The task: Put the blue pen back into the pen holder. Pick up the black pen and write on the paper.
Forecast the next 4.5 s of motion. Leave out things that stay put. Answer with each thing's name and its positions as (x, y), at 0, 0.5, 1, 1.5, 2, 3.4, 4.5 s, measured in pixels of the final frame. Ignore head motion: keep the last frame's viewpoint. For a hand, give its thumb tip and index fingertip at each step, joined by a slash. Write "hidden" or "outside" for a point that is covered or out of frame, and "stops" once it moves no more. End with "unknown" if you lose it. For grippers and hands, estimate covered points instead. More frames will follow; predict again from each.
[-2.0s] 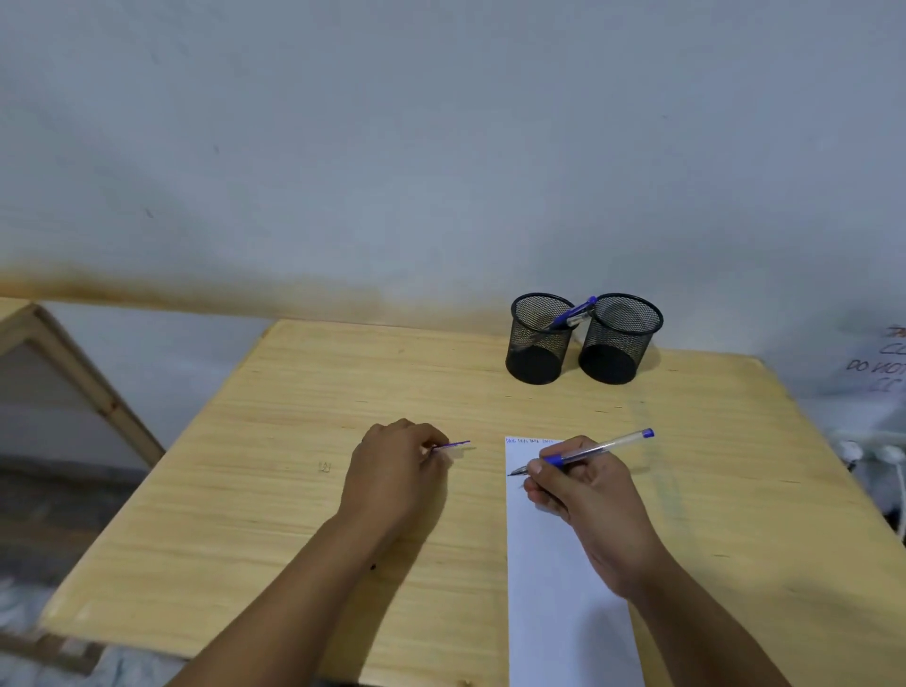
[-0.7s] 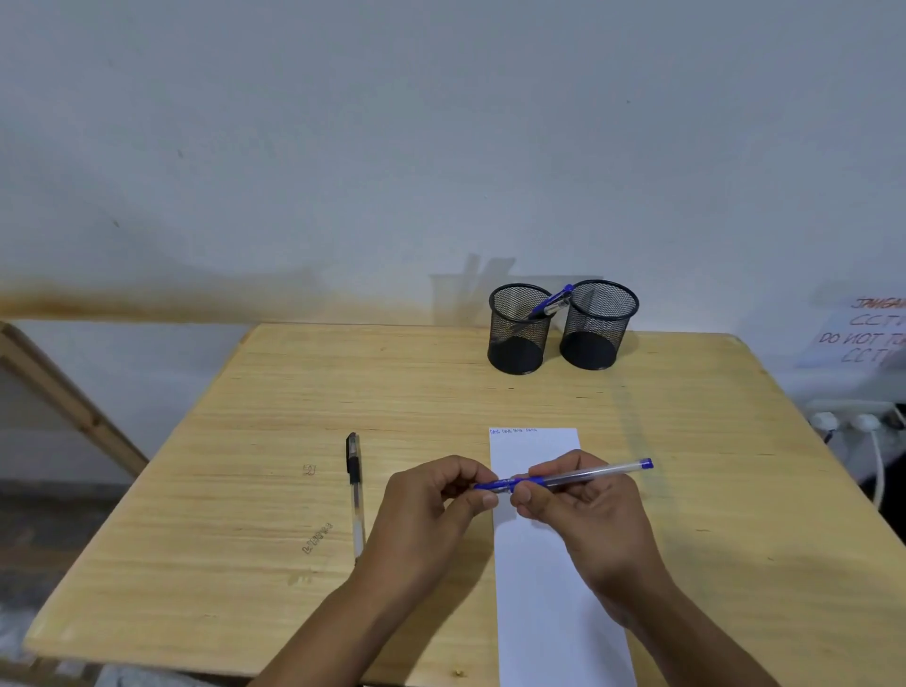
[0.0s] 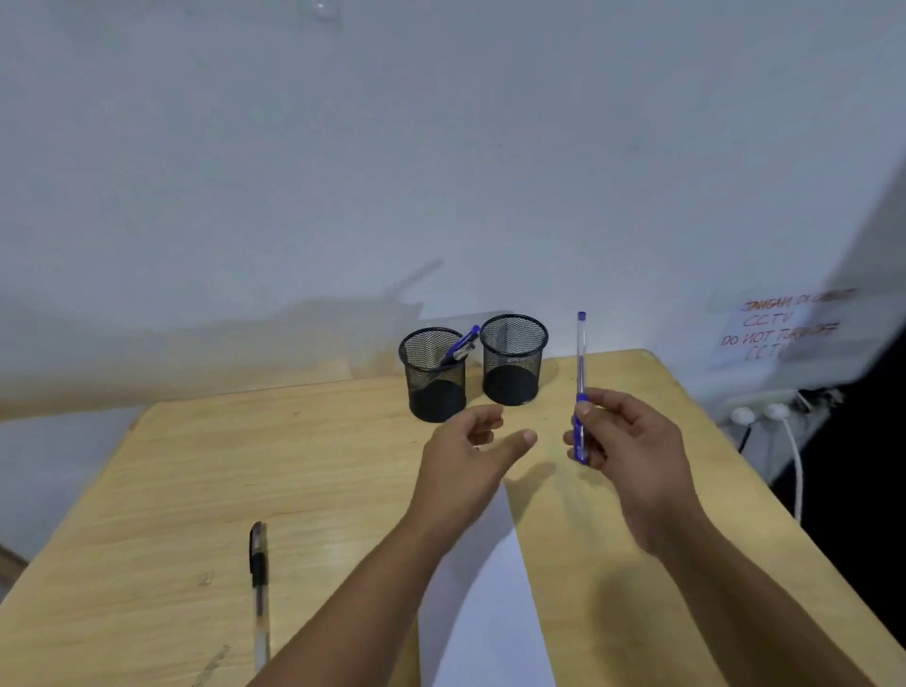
blue pen with clear barrel: (582, 387) (553, 333) (524, 352) stops
blue pen cap: (580, 445) (580, 326) (559, 339) (537, 352) (543, 346) stops
black pen with clear barrel: (260, 598) (260, 598) (260, 598) (260, 598) (260, 598) (435, 537) (527, 526)
black pen cap: (258, 543) (258, 543) (258, 543) (258, 543) hidden (380, 546) (349, 482)
left hand: (536, 432)/(507, 404) (549, 385)/(490, 375) (545, 381)/(502, 367) (485, 429)/(467, 404) (282, 504)/(297, 472) (392, 534)/(400, 538) (352, 492)/(357, 478)
right hand: (581, 407)/(577, 399) (562, 322)/(567, 331) (526, 340)/(532, 339) (525, 361)/(527, 345) (376, 487)/(369, 482) (412, 552)/(408, 547) (509, 489)/(494, 467)

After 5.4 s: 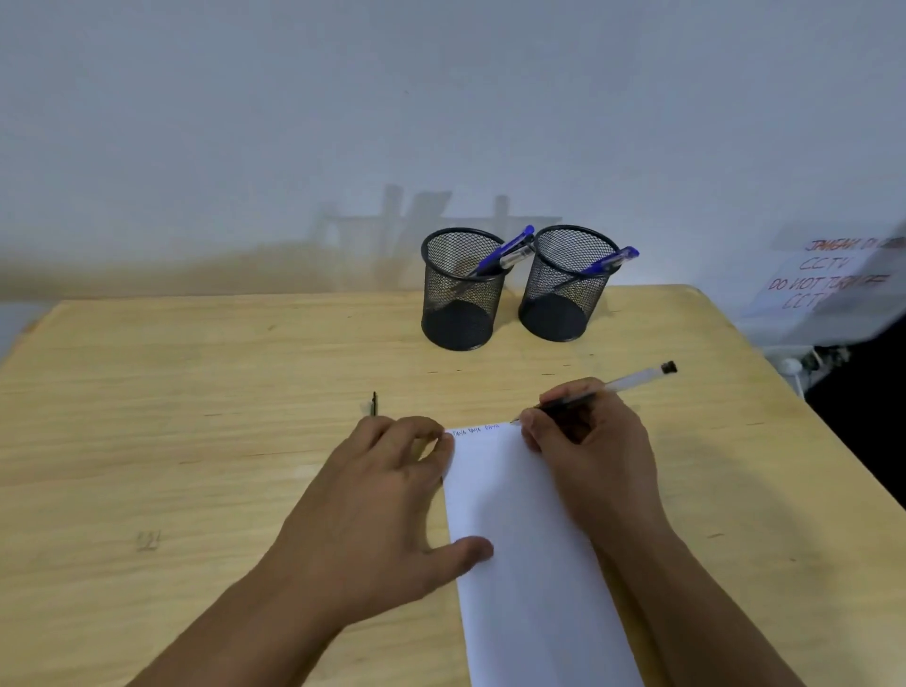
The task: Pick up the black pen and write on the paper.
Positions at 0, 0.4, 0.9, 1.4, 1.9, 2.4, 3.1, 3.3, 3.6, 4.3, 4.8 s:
black pen with clear barrel: (597, 392) (596, 394) (594, 396) (590, 396) (592, 394) (598, 395) (601, 393) (597, 394) (597, 393) (621, 390) (615, 387)
left hand: (491, 551)/(454, 458) (492, 546)/(457, 447) (485, 532)/(453, 409) (486, 532)/(455, 408) (483, 530)/(455, 407) (486, 532)/(457, 405) (484, 529)/(456, 406) (485, 530)/(457, 405) (486, 529)/(457, 406) (467, 492)/(451, 407) (385, 414)/(372, 384)
right hand: (529, 413)/(539, 406) (526, 407)/(535, 415) (523, 407)/(535, 412) (522, 409)/(533, 412) (525, 411)/(536, 416) (529, 407)/(539, 411) (533, 405)/(547, 409) (533, 407)/(545, 413) (533, 409)/(547, 413) (551, 390)/(556, 406) (552, 395)/(559, 404)

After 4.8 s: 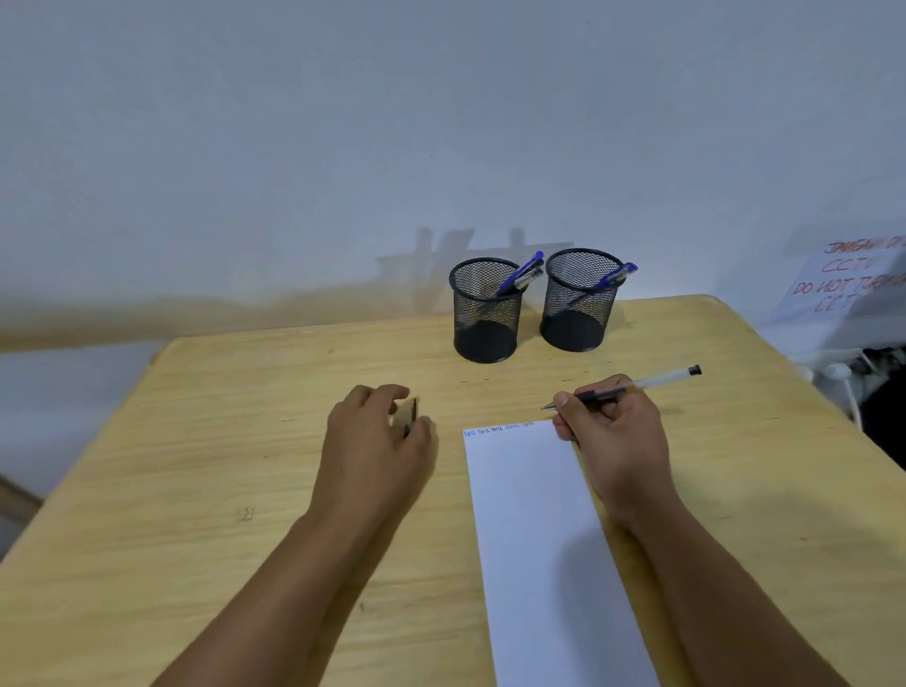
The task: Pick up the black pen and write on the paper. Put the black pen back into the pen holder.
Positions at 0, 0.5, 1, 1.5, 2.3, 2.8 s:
black pen with clear barrel: (623, 388) (613, 380) (658, 370) (678, 314) (640, 264) (597, 292)
black pen cap: (411, 415) (479, 415) (590, 392) (642, 361) (678, 250) (626, 278)
left hand: (423, 417)/(412, 393) (459, 417)/(475, 400) (557, 401)/(578, 377) (628, 380)/(629, 345) (621, 324)/(561, 307) (609, 325)/(549, 303)
right hand: (563, 395)/(570, 403) (564, 384)/(565, 385) (601, 384)/(611, 376) (639, 336)/(654, 332) (678, 242)/(658, 255) (626, 232)/(620, 213)

